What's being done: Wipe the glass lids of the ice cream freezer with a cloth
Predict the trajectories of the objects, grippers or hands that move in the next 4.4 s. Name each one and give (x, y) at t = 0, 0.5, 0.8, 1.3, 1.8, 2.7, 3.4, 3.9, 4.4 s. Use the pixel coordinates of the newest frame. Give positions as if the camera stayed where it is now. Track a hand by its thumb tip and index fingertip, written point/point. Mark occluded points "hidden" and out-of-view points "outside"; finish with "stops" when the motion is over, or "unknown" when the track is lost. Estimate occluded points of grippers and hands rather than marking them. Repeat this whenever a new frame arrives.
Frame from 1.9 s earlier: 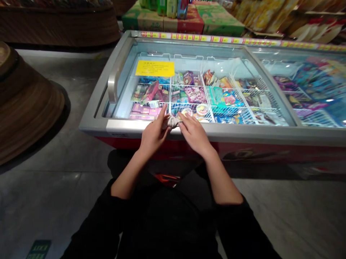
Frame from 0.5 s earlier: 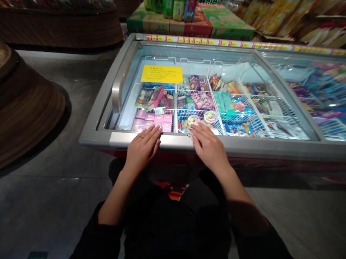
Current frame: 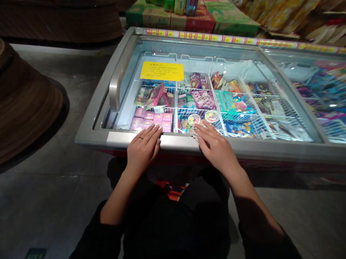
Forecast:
small white cloth: (195, 132) (191, 125) (186, 128) (180, 129) (183, 123) (178, 123) (187, 102) (184, 101) (181, 103)
left hand: (157, 140)/(166, 127) (157, 138)/(165, 126) (158, 138)/(165, 126) (155, 133)/(161, 121) (165, 113)/(171, 102) (165, 116)/(171, 106) stops
right hand: (195, 137)/(185, 130) (192, 133)/(183, 125) (187, 135)/(177, 127) (181, 132)/(172, 125) (184, 128)/(175, 120) (180, 124)/(171, 117) (186, 107)/(180, 100) (184, 108)/(179, 97) (185, 108)/(176, 98)

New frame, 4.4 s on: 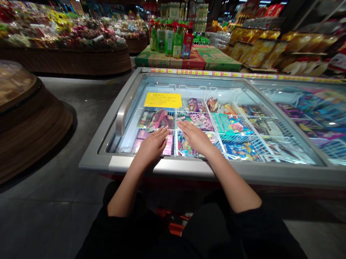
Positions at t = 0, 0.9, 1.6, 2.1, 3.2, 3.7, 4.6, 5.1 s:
small white cloth: (181, 127) (180, 130) (177, 115) (184, 121) (183, 113) (184, 110) (187, 99) (185, 96)
left hand: (166, 139)/(171, 131) (166, 140)/(171, 131) (167, 134)/(171, 128) (172, 114)/(175, 106) stops
right hand: (185, 132)/(176, 123) (185, 133)/(175, 126) (180, 122)/(172, 115) (186, 129)/(179, 121) (184, 117)/(178, 111) (185, 113)/(178, 108) (186, 103)/(181, 99) (184, 99)/(180, 96)

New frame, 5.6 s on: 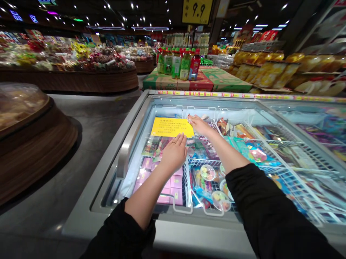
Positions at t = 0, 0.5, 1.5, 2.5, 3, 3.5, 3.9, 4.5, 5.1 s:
small white cloth: (191, 119) (187, 118) hidden (194, 117) (196, 111) (191, 107) (186, 107) stops
left hand: (186, 147)/(185, 137) (187, 147)/(186, 137) (181, 126)/(181, 119) (181, 122)/(180, 117) stops

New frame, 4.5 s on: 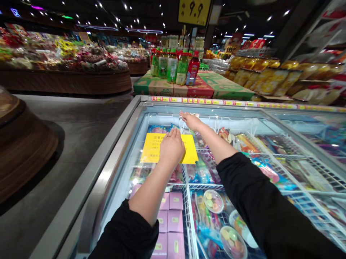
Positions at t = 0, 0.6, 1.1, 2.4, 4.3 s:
small white cloth: (184, 116) (185, 115) (188, 122) (185, 108) hidden
left hand: (180, 139)/(178, 130) (178, 139)/(178, 131) (177, 125)/(178, 119) (177, 125)/(178, 119) (174, 126)/(176, 120)
right hand: (183, 119)/(178, 116) (182, 119)/(177, 115) (186, 125)/(179, 120) (184, 112)/(179, 108) unknown

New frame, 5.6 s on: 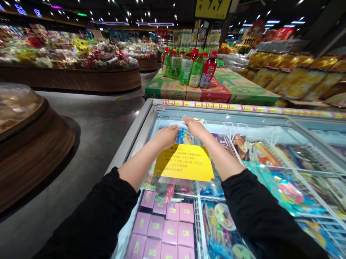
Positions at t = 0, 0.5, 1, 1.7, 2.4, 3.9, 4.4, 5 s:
small white cloth: (187, 119) (195, 114) (187, 111) (191, 116) (190, 123) (189, 123) (187, 130) (189, 129)
left hand: (174, 136)/(179, 130) (169, 133)/(172, 126) (171, 134)/(174, 125) (176, 135)/(175, 127) (175, 134)/(173, 126) (175, 135)/(173, 127) (170, 147)/(173, 139) (171, 150)/(173, 143)
right hand: (189, 125)/(182, 118) (191, 119)/(191, 114) (186, 116)/(183, 113) (189, 120)/(184, 116) (188, 128)/(182, 122) (187, 128)/(180, 122) (185, 133)/(178, 128) (188, 133)/(180, 127)

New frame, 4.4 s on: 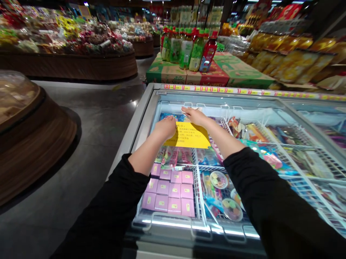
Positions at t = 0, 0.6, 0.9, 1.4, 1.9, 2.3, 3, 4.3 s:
small white cloth: (188, 112) (189, 110) (192, 117) (193, 115) (191, 115) (188, 122) (190, 120) (195, 135)
left hand: (173, 124)/(175, 118) (174, 127)/(175, 122) (172, 125)/(175, 122) (172, 127)/(176, 121) (172, 127)/(175, 121) (173, 131)/(175, 128) (171, 150)/(173, 140) (171, 150)/(173, 139)
right hand: (186, 115)/(179, 110) (188, 115)/(181, 109) (190, 123)/(181, 116) (191, 121)/(184, 115) (188, 121)/(181, 114) (186, 128)/(178, 121) (188, 125)/(182, 118) (197, 142)/(186, 132)

